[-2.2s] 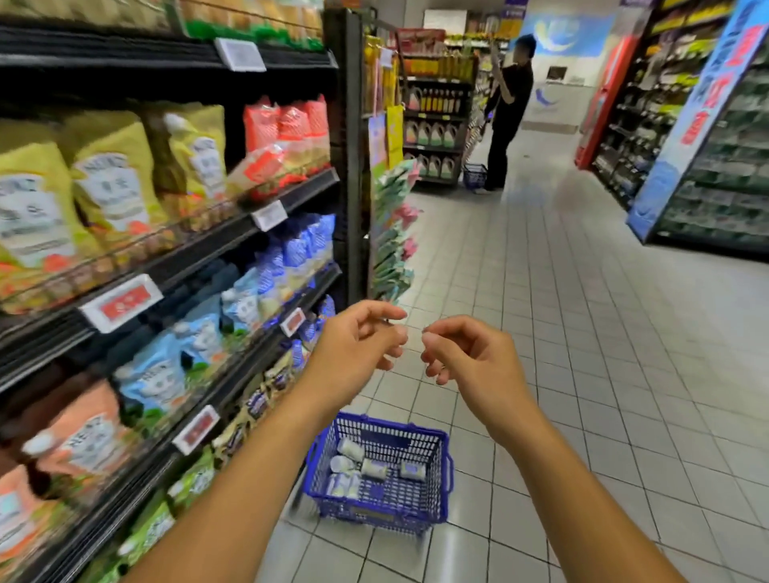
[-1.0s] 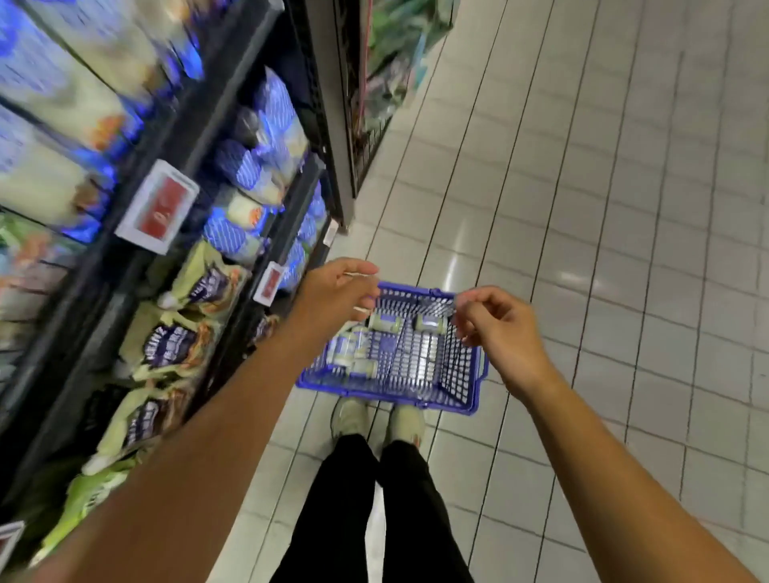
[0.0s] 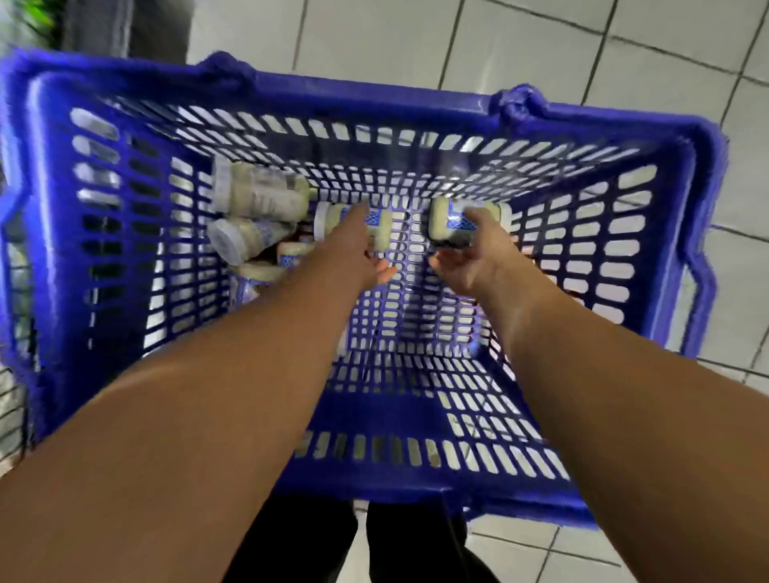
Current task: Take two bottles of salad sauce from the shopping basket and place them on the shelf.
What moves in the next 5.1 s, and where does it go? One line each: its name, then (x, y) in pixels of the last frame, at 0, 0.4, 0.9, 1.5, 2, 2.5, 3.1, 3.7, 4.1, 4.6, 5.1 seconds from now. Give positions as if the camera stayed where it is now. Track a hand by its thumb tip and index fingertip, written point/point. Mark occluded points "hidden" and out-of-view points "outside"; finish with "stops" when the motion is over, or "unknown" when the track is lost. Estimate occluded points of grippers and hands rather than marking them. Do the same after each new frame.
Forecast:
white-lidded salad sauce jar with blue label: (354, 226) (364, 228) (420, 282) hidden hidden hidden hidden hidden hidden hidden hidden
white-lidded salad sauce jar with blue label: (469, 221) (469, 236) (524, 295) hidden hidden hidden hidden hidden hidden hidden hidden
left hand: (374, 202)/(385, 237) (385, 213)/(377, 225) (435, 302)/(431, 293) unknown
right hand: (463, 209)/(442, 231) (450, 221)/(440, 228) (508, 312)/(483, 287) unknown

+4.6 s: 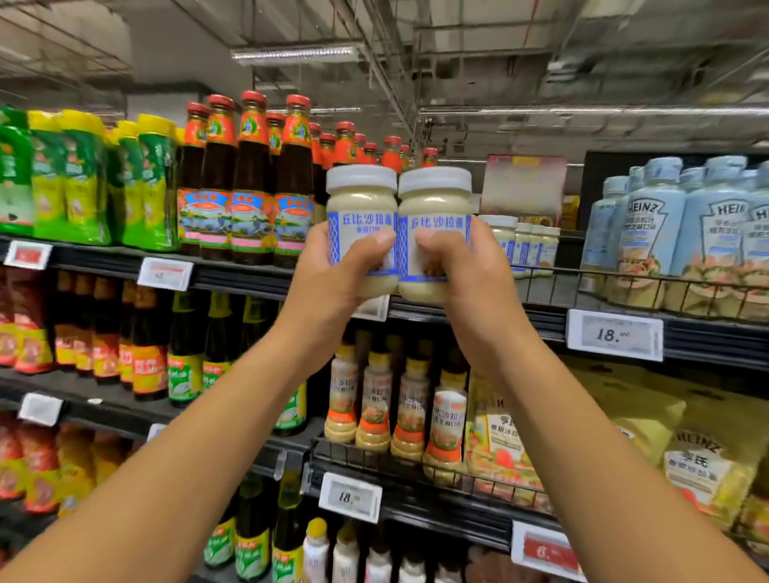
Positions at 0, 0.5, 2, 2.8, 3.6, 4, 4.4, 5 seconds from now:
white-lidded salad sauce jar with blue label: (362, 231) (339, 172) (362, 238) (320, 229) hidden hidden hidden hidden
white-lidded salad sauce jar with blue label: (434, 233) (375, 171) (377, 234) (350, 231) hidden hidden hidden hidden
left hand: (385, 239)/(374, 233) (355, 170)/(359, 179) (378, 239)/(374, 219) (407, 268)/(407, 257) unknown
right hand: (421, 234)/(420, 229) (377, 175)/(380, 179) (382, 245)/(419, 258) (468, 266)/(462, 270) unknown

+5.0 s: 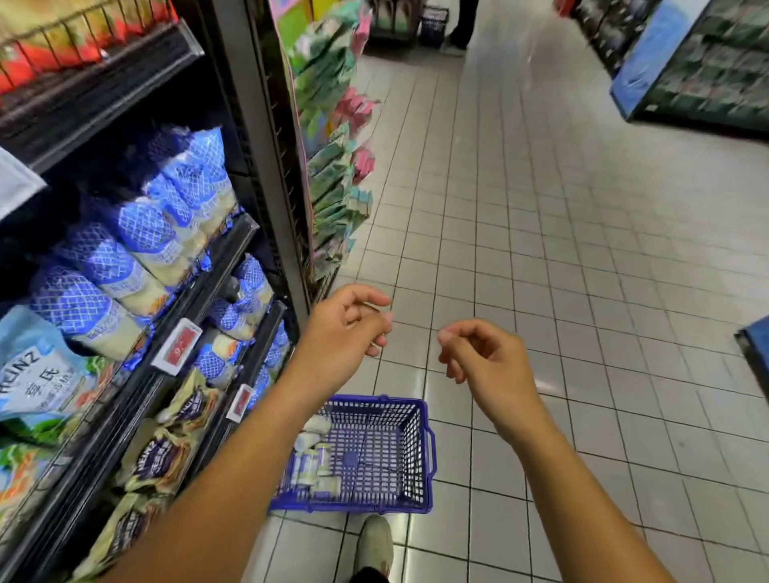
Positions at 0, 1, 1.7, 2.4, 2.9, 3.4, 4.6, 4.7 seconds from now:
white-lidded salad sauce jar with blue label: hidden hidden hidden (324, 475) (331, 457) (330, 439) (94, 544) outside
white-lidded salad sauce jar with blue label: (326, 486) (326, 486) (325, 489) (349, 475) (361, 460) (355, 434) (175, 460) (104, 539)
left hand: (384, 315)/(389, 303) (313, 456)/(315, 457) (321, 473)/(301, 463) (329, 485)/(321, 464) (337, 464)/(330, 433) (333, 438)/(336, 436) (142, 532)/(89, 515) outside
right hand: (441, 332)/(436, 337) (350, 464)/(350, 465) (326, 500)/(333, 482) (348, 484)/(351, 464) (355, 442)/(356, 456) (353, 442)/(353, 433) (178, 497)/(159, 430) outside/(77, 504)

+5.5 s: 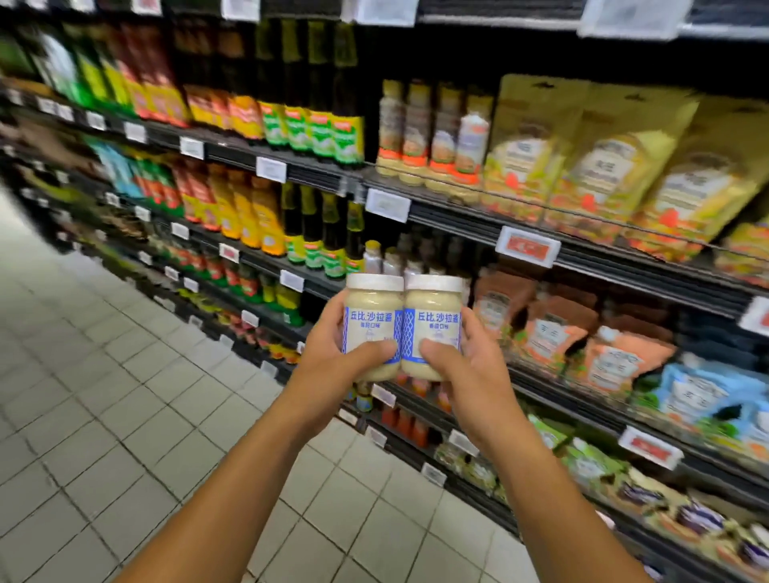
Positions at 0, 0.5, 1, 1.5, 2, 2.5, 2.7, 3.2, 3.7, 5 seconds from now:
white-lidded salad sauce jar with blue label: (373, 327) (299, 235) (322, 55) outside outside outside outside outside outside outside
white-lidded salad sauce jar with blue label: (431, 327) (366, 244) (402, 75) outside outside outside outside outside outside outside
left hand: (395, 348)/(378, 297) (304, 228)/(304, 210) (325, 29)/(337, 31) outside outside outside outside outside outside outside
right hand: (419, 350)/(422, 310) (349, 241)/(367, 219) (389, 63)/(405, 45) outside outside outside outside outside outside outside

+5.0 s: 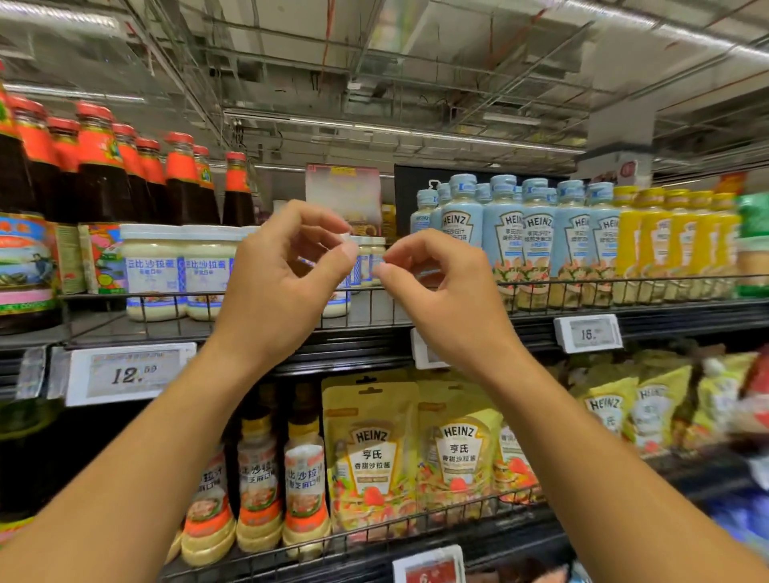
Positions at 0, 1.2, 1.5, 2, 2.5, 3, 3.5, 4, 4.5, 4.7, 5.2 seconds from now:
left hand: (351, 242)/(350, 229) outside outside outside outside outside outside outside outside outside outside
right hand: (377, 264)/(379, 264) outside outside outside outside outside outside outside outside outside outside

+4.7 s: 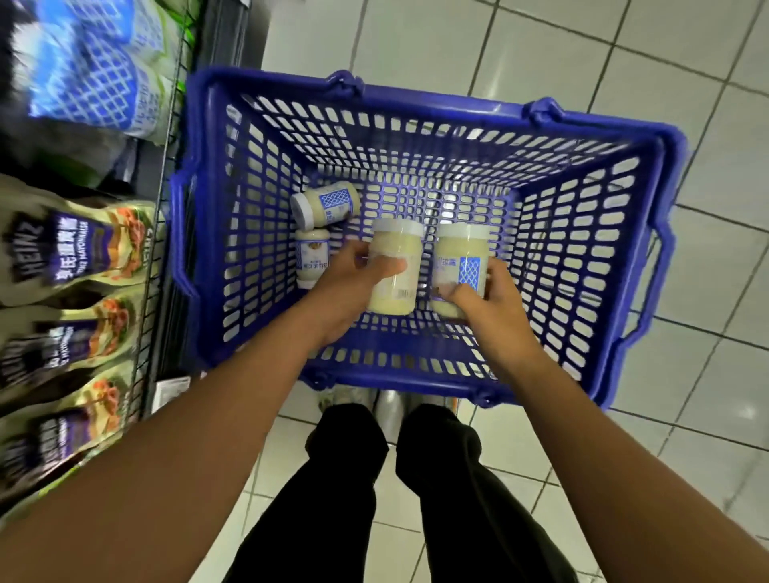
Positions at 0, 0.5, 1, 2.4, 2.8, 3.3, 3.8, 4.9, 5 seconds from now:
white-lidded salad sauce jar with blue label: (460, 270) (575, 303) hidden hidden hidden hidden hidden hidden hidden
left hand: (403, 263)/(389, 252) (433, 258)/(436, 242) unknown
right hand: (439, 289)/(453, 265) (512, 363)/(485, 264) unknown

